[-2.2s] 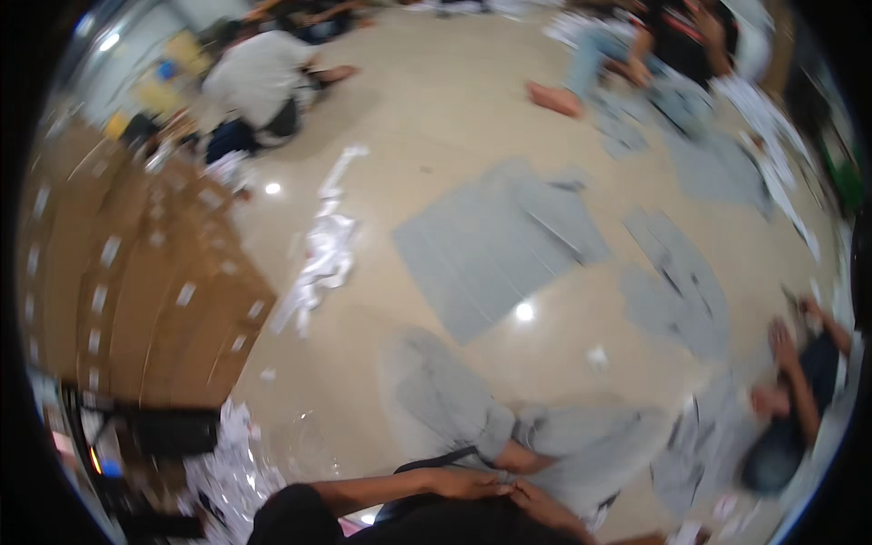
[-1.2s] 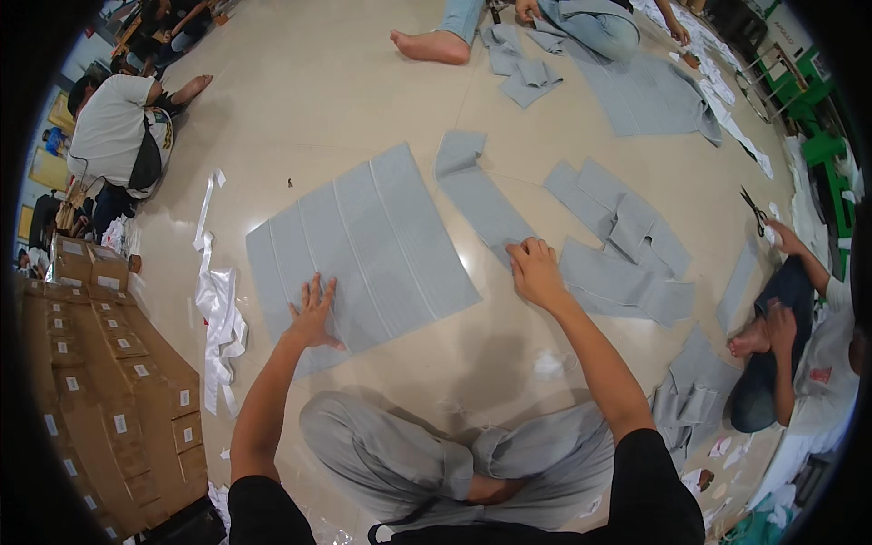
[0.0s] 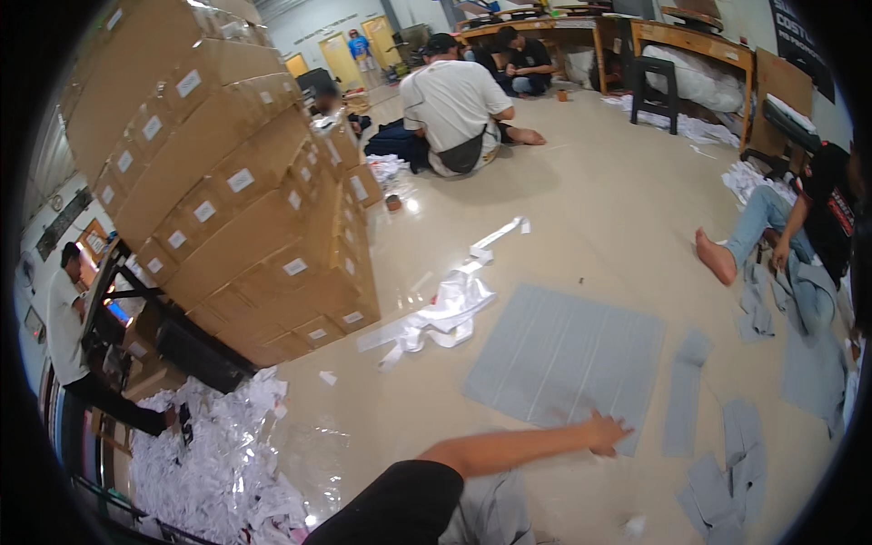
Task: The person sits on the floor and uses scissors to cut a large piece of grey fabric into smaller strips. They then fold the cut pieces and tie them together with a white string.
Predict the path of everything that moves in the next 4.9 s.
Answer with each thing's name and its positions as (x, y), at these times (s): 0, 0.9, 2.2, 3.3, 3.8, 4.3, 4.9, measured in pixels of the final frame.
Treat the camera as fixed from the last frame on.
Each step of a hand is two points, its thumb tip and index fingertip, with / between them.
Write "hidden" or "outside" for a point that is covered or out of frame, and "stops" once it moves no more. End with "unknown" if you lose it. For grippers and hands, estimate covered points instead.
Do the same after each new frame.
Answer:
left hand: (607, 459)/(632, 428) (560, 526)/(568, 523) (615, 458)/(627, 433) unknown
right hand: (668, 504)/(666, 496) (617, 514)/(606, 509) (613, 542)/(599, 544) outside outside outside (605, 544)/(598, 541)

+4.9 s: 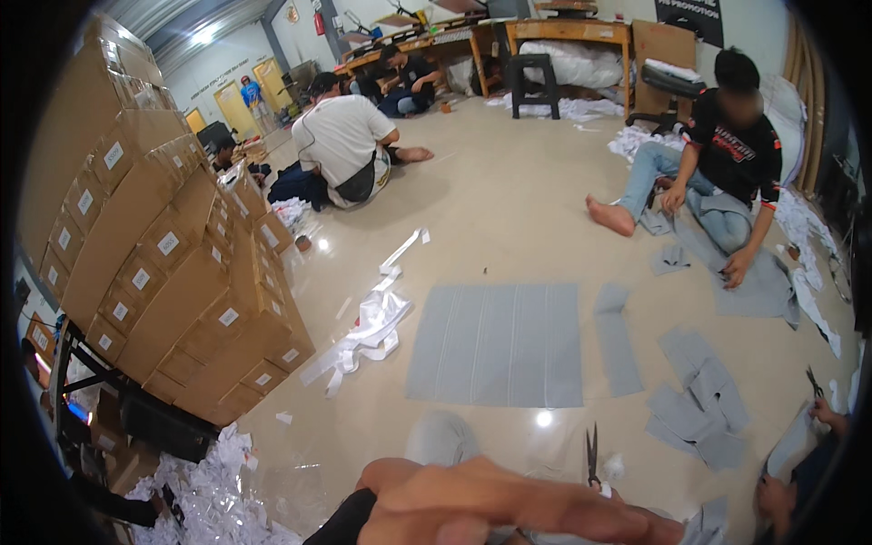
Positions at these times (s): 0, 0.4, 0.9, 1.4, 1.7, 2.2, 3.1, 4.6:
grey fabric strip: (617, 339) (617, 339) (617, 339) (617, 339) (617, 339) (617, 339) (624, 332) (655, 340)
scissors with white-wrapped handles: (594, 474) (593, 483) (596, 479) (597, 441) (594, 435) (595, 435) (601, 456) (601, 456)
right hand: (595, 491)/(588, 492) (587, 486)/(579, 494) (586, 477)/(572, 492) (587, 442)/(584, 458) (582, 441)/(585, 454) (582, 446)/(588, 454) (606, 363)/(612, 355) (568, 372)/(571, 355)

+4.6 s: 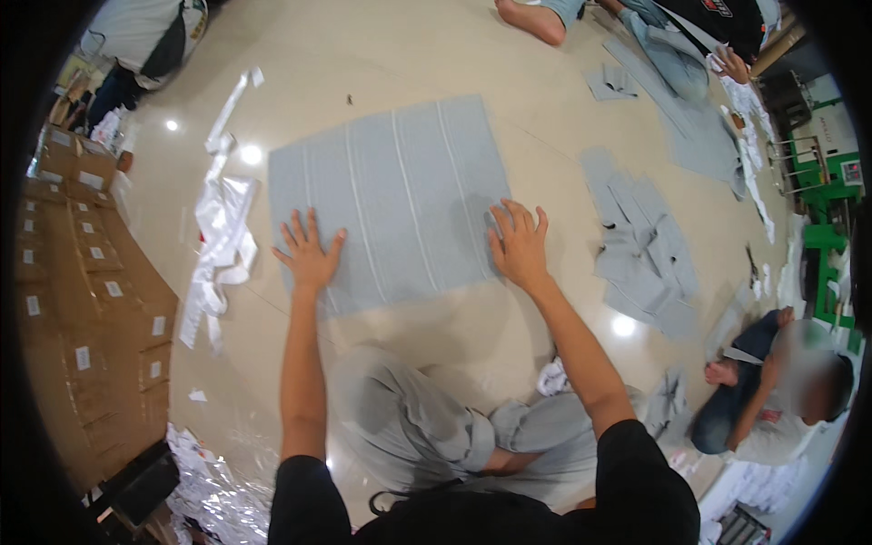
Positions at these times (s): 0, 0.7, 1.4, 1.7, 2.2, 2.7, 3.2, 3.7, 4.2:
large grey fabric sheet with white lines: (392, 202) (372, 206) (384, 202) (384, 205) (387, 201) (390, 200) (388, 201) (390, 205) (410, 199)
left hand: (344, 234)/(309, 210) (485, 222)/(469, 188) (493, 269)/(490, 285) (489, 267)/(490, 279) (479, 274)/(477, 280) (485, 291)/(479, 285) (477, 278)/(473, 267) (471, 276)/(467, 273) (469, 272)/(469, 269)
right hand: (495, 233)/(496, 209) (493, 289)/(493, 274) (499, 283)/(501, 278) (494, 280)/(496, 279) (487, 292)/(493, 282) (483, 295)/(487, 280) (490, 282)/(491, 282) (488, 279)/(490, 282) (500, 274)/(501, 276)

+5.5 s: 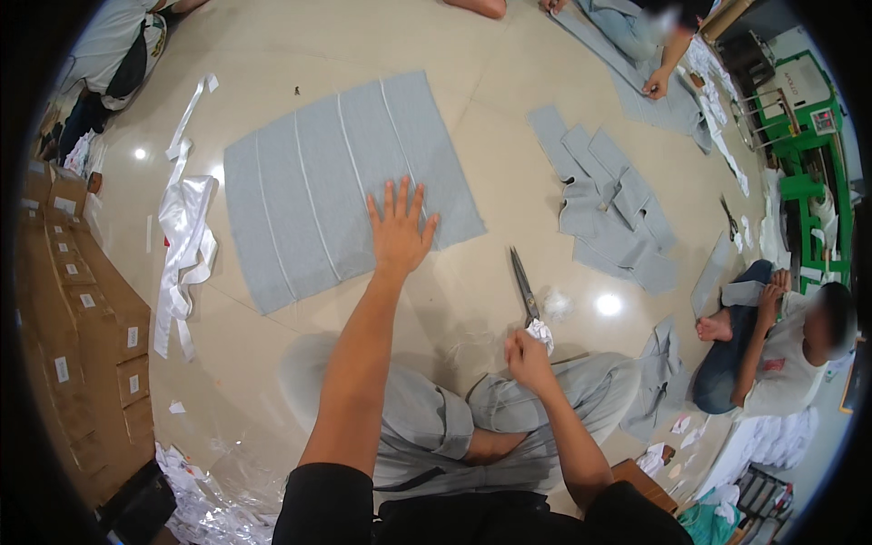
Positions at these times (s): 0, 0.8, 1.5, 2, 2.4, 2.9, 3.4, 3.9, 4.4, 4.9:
left hand: (436, 216)/(420, 185) (483, 285)/(478, 283) (479, 276)/(473, 276) (456, 270)/(469, 259) (450, 211)/(454, 197) (455, 189)/(433, 154) unknown
right hand: (510, 339)/(512, 345) (558, 259)/(547, 244) (498, 299)/(488, 298) (478, 267)/(487, 238) (463, 284)/(463, 263) (459, 313)/(474, 302) (516, 407)/(534, 387) (633, 383)/(616, 331) (532, 353)/(539, 354) (598, 430)/(597, 443)

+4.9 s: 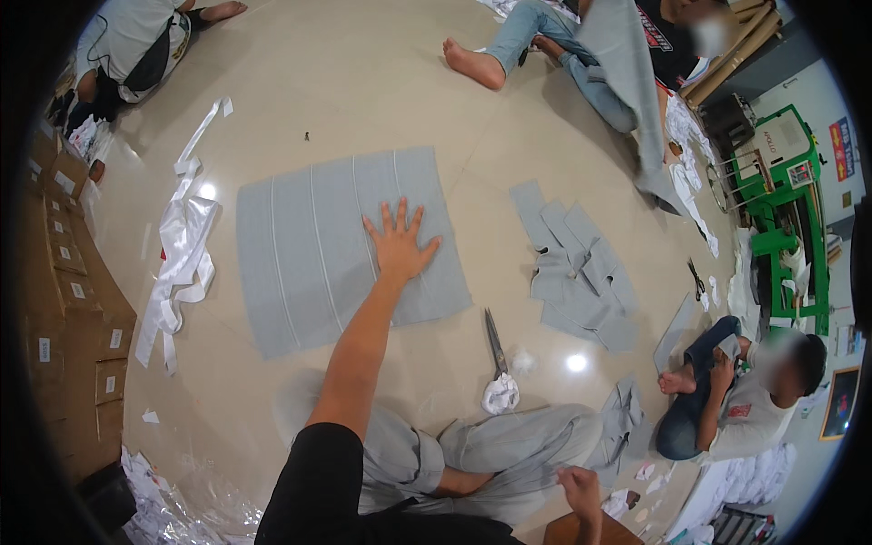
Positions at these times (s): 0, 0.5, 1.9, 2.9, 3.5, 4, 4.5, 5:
right hand: (560, 470)/(560, 482) (626, 435)/(611, 433) (482, 338)/(467, 354) (440, 324)/(444, 326) (446, 334)/(449, 355) (499, 412)/(508, 431) (559, 472)/(570, 492) (595, 504)/(595, 520)

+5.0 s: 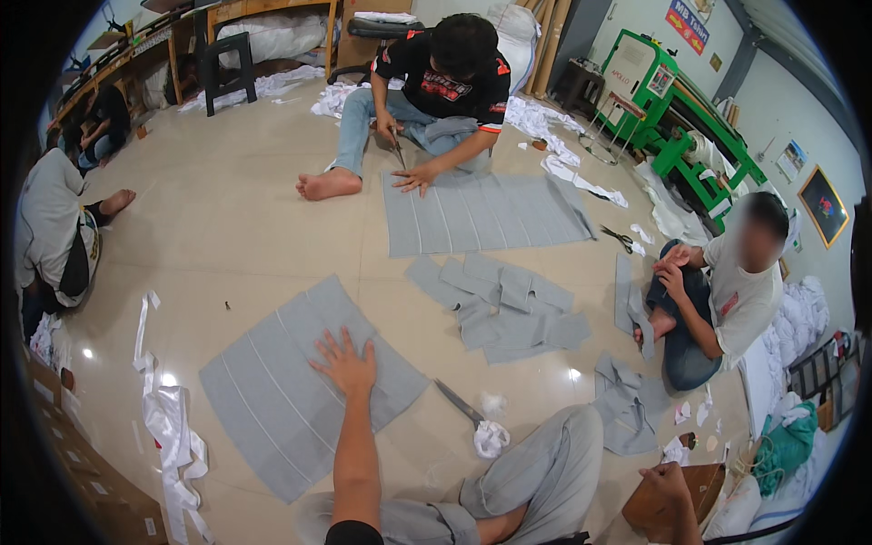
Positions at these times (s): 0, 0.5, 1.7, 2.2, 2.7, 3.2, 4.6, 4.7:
left hand: (368, 343)/(340, 329) (367, 343)/(339, 328) (526, 392)/(517, 373) (461, 405)/(464, 402) (553, 460)/(553, 451) (541, 468)/(540, 456) (282, 531)/(289, 536) outside
right hand: (643, 473)/(654, 485) (680, 469)/(687, 478) (729, 388)/(719, 404) (632, 463)/(619, 426) (575, 462)/(549, 440) (543, 471)/(524, 449) (520, 498)/(514, 495) (509, 485)/(505, 480)

